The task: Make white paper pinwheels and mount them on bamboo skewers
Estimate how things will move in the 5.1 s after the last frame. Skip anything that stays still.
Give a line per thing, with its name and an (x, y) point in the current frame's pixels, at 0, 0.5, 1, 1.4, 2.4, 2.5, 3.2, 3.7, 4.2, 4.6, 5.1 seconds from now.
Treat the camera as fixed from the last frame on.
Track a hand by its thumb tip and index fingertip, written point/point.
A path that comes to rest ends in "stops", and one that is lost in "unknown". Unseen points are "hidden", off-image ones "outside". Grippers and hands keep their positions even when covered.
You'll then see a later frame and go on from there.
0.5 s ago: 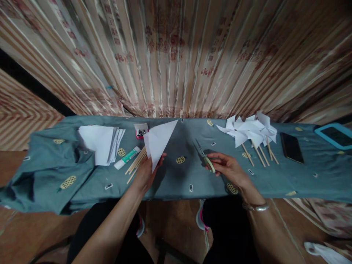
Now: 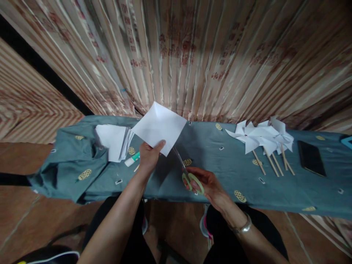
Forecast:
white paper square: (159, 128) (159, 130) (163, 131) (163, 133) (165, 132) (165, 132) (166, 134) (167, 134) (171, 133) (172, 135) (173, 136)
left hand: (166, 141)/(162, 141) (170, 141)/(165, 144) (175, 144)/(171, 148) (174, 145)/(170, 149) (174, 146)/(170, 151) (174, 146)/(170, 152) (176, 149)/(172, 153) (176, 149)/(172, 155) (174, 143)/(170, 149) (176, 147)/(172, 155) (177, 148)/(173, 156)
right hand: (189, 183)/(183, 171) (181, 182)/(174, 175) (181, 177)/(174, 172) (181, 177)/(174, 171) (179, 180)/(174, 171) (179, 180)/(174, 172) (179, 179)/(175, 172) (178, 179)/(175, 172) (179, 178)/(176, 171) (180, 177)/(177, 168) (181, 177)/(179, 168)

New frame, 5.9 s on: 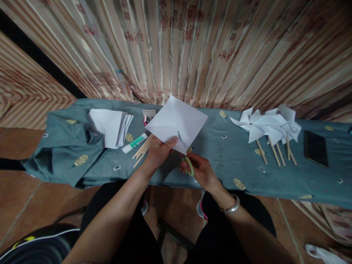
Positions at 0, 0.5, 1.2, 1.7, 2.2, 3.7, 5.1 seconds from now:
white paper square: (176, 123) (177, 125) (176, 126) (163, 120) (193, 146) (170, 121) (176, 124)
scissors with light green handles: (185, 156) (186, 155) (186, 156) (194, 170) (221, 143) (193, 168) (193, 165)
left hand: (178, 139)/(172, 144) (179, 139)/(173, 144) (179, 139)/(173, 144) (165, 133)/(162, 134) (181, 149)/(179, 152) (163, 125)/(160, 119) (168, 129)/(165, 122)
right hand: (180, 165)/(180, 157) (181, 162)/(181, 160) (180, 164)/(181, 161) (192, 177)/(189, 173) (208, 149)/(211, 145) (190, 178)/(183, 172) (189, 175)/(182, 168)

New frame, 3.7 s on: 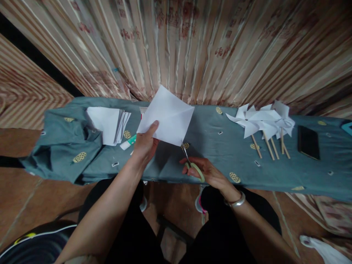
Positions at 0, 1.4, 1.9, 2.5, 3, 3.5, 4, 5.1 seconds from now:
white paper square: (167, 117) (173, 120) (170, 119) (170, 118) (175, 124) (175, 124) (179, 127) (179, 128)
left hand: (160, 121)/(156, 115) (164, 124)/(162, 118) (162, 124)/(159, 117) (162, 124)/(158, 117) (167, 127)/(164, 119) (166, 128)/(164, 120) (169, 130)/(167, 121) (170, 130)/(167, 120)

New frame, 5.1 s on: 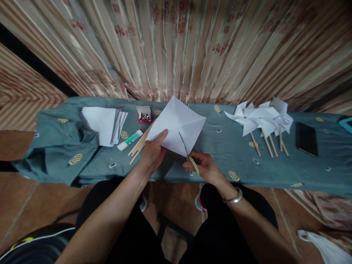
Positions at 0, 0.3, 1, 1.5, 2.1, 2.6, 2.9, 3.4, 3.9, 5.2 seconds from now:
white paper square: (177, 127) (176, 128) (178, 151) (192, 137) (183, 136) (162, 117) (166, 120) (169, 122) (168, 122) (173, 125)
scissors with light green handles: (188, 155) (188, 156) (216, 144) (221, 138) (210, 137) (187, 166) (186, 165) (185, 163) (185, 162) (186, 160)
left hand: (168, 130)/(164, 120) (168, 130)/(164, 121) (173, 147)/(169, 142) (163, 136)/(180, 139) (186, 143)/(181, 136) (171, 128)/(156, 114) (174, 130)/(165, 122) (177, 131)/(167, 120) (175, 131)/(167, 122) (177, 137)/(172, 131)
right hand: (181, 166)/(180, 160) (180, 167)/(181, 162) (203, 153)/(206, 140) (206, 143)/(209, 139) (195, 144)/(199, 139) (180, 176)/(178, 170) (178, 172)/(176, 169) (180, 169)/(176, 167) stops

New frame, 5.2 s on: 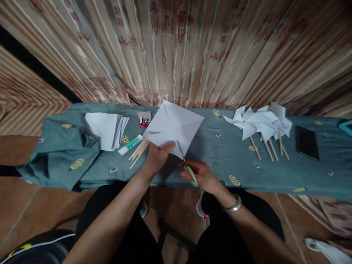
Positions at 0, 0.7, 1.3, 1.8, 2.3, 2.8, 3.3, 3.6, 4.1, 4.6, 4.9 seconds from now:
white paper square: (173, 130) (174, 131) (175, 132) (177, 134) (176, 133) (166, 129) (185, 148) (189, 157) (190, 135) (178, 138) (164, 124)
scissors with light green handles: (186, 164) (187, 164) (188, 163) (188, 163) (188, 163) (195, 172) (223, 138) (214, 143) (220, 137) (206, 142) (192, 164)
left hand: (177, 142)/(172, 136) (178, 144)/(173, 141) (180, 146)/(175, 141) (180, 148)/(177, 143) (181, 148)/(177, 144) (170, 142)/(166, 141) (182, 163)/(176, 152) (186, 170)/(182, 158) (179, 150)/(183, 149) (181, 145)/(175, 134) (172, 135)/(167, 125)
right hand: (179, 175)/(177, 169) (179, 174)/(177, 169) (179, 173)/(179, 169) (180, 172)/(179, 170) (179, 172)/(181, 171) (190, 183)/(189, 178) (212, 143)/(210, 140) (205, 156)/(206, 148) (205, 141)/(207, 139) (195, 146)/(195, 144) (188, 170)/(183, 167)

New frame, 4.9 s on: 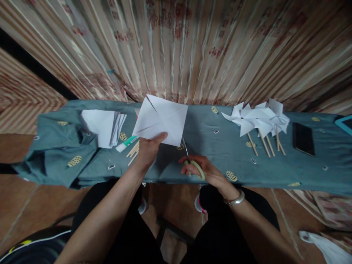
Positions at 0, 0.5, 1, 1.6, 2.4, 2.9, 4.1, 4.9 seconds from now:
white paper square: (161, 120) (166, 123) (167, 125) (167, 125) (167, 124) (170, 127) (176, 132) (178, 132)
left hand: (170, 131)/(164, 121) (173, 134)/(168, 125) (174, 136)/(167, 123) (174, 136)/(168, 125) (173, 136)/(167, 126) (177, 140)/(171, 130) (179, 146)/(175, 136) (179, 146)/(176, 139)
right hand: (185, 165)/(180, 163) (182, 168)/(179, 167) (182, 170)/(179, 168) (182, 170)/(179, 168) (181, 173)/(180, 167) (182, 172)/(180, 168) (181, 170)/(181, 166) (181, 168)/(182, 165)

